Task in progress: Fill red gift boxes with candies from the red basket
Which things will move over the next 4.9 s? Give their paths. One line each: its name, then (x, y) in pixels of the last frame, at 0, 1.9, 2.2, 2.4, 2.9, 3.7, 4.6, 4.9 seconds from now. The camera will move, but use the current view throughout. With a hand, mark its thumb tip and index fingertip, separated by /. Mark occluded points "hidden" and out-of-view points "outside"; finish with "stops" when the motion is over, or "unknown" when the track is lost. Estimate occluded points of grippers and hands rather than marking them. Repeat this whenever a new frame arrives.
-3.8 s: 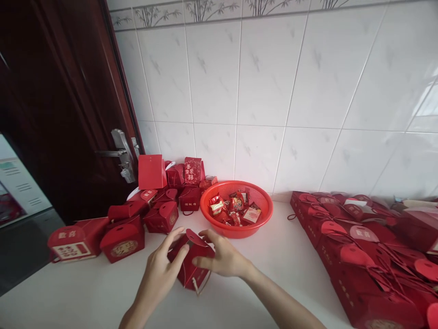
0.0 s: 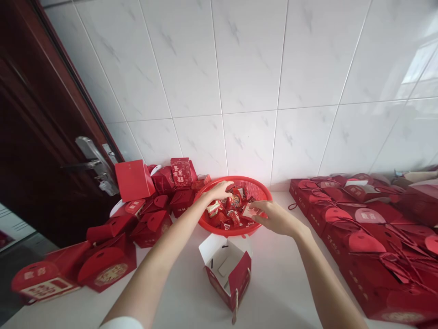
pale pink candy packet: (250, 212) (247, 215) (248, 213) (240, 193) stops
right hand: (255, 214)/(248, 213) (263, 184)/(259, 189) (264, 183)/(261, 189) (265, 183)/(263, 188) (265, 186)/(264, 190) stops

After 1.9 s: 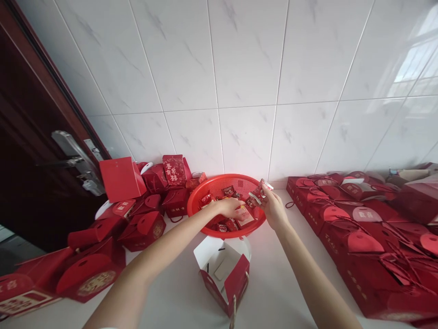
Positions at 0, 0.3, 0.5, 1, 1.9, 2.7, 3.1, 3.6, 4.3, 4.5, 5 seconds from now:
pale pink candy packet: (244, 217) (245, 214) (237, 194) stops
left hand: (243, 221)/(241, 213) (240, 213)/(244, 208) (231, 193)/(234, 189) (237, 232)/(250, 219) (247, 222)/(247, 214) (239, 220)/(247, 216) (243, 197)/(245, 199) (253, 186)/(254, 184) (250, 191)/(250, 185) (241, 205)/(240, 208) (253, 199)/(247, 200)
right hand: (261, 183)/(257, 189) (262, 183)/(259, 189) (263, 183)/(261, 187) (263, 186)/(262, 189) (261, 188)/(262, 190) (261, 189)/(261, 189) (260, 188)/(260, 188) (254, 190)/(251, 189) (260, 187)/(258, 187) stops

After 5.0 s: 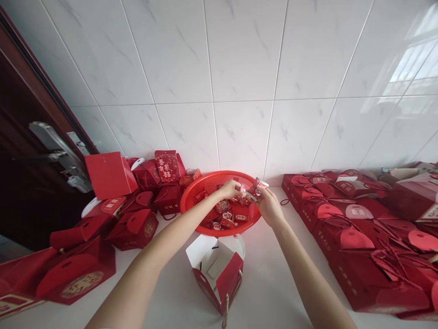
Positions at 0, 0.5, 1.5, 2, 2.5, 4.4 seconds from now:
left hand: (248, 196)/(243, 197) (252, 189)/(251, 189) (223, 226)/(228, 217) (220, 196)/(227, 193) (230, 215)/(238, 213) (225, 194)/(224, 197)

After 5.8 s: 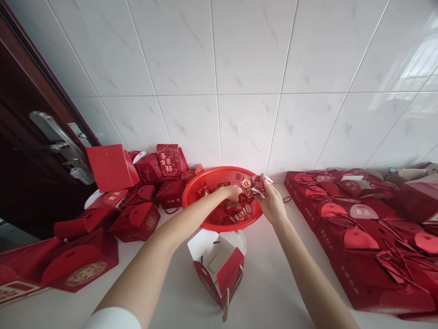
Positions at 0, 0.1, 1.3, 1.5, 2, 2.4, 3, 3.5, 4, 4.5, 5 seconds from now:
bunch of red-wrapped candies: (259, 186) (259, 186) (260, 188) (257, 187) (249, 194) (248, 195) (247, 195) (246, 196) stops
small red-wrapped candy: hidden hidden (229, 188) (230, 192) (233, 198) (230, 201) (232, 200) (229, 202) (226, 205) (226, 204) (227, 201)
left hand: (236, 202)/(242, 202) (234, 202)/(241, 201) (235, 193)/(235, 188) (234, 199)/(232, 188) (231, 201)/(231, 193) (230, 202)/(228, 192) (229, 203)/(227, 191) (233, 207)/(231, 194) (231, 208)/(230, 195) (232, 207)/(230, 196) (230, 206)/(227, 196)
right hand: (264, 178)/(259, 178) (264, 179)/(259, 178) (264, 178)/(261, 177) (260, 179)/(256, 178) (246, 188)/(243, 186) (243, 194)/(241, 185) (242, 197)/(247, 189) (240, 199)/(249, 190) (235, 204)/(247, 191) (236, 203)/(247, 192) (238, 202)/(246, 192)

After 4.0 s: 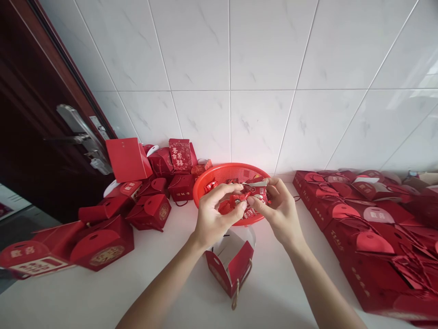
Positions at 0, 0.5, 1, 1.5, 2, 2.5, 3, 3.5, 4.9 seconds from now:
left hand: (244, 202)/(244, 190) (246, 201)/(243, 190) (244, 200)/(240, 190) (240, 196)/(241, 190) (238, 193)/(239, 185) (241, 196)/(241, 187) (241, 198)/(241, 192) (245, 199)/(242, 191) (241, 197)/(240, 187)

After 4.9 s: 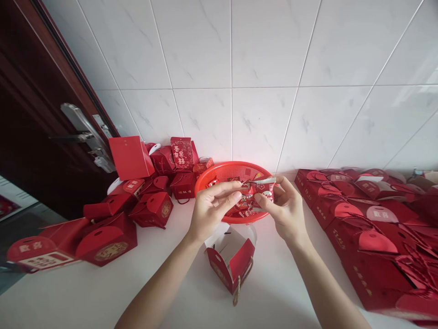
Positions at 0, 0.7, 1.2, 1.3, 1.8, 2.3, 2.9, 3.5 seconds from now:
bunch of red-wrapped candies: (263, 191) (262, 191) (261, 189) (261, 189) (263, 190) (264, 191) (257, 194) (254, 196)
small red-wrapped candy: (246, 191) (244, 190) (242, 189) (244, 190) (244, 192) (227, 245) hidden hidden
red and white patterned candy: hidden hidden hidden hidden hidden hidden (233, 197) (227, 251)
left hand: (242, 195)/(242, 185) (240, 193)/(236, 190) (240, 192)/(238, 190) (242, 194)/(239, 192) (245, 196)/(240, 191) (225, 220)/(233, 212) (234, 197)/(234, 183) (237, 200)/(241, 190)
right hand: (255, 194)/(264, 187) (255, 194)/(264, 188) (255, 192)/(260, 184) (254, 192)/(261, 185) (255, 193)/(264, 187) (258, 190)/(265, 185) (254, 194)/(256, 185) (255, 191)/(249, 183)

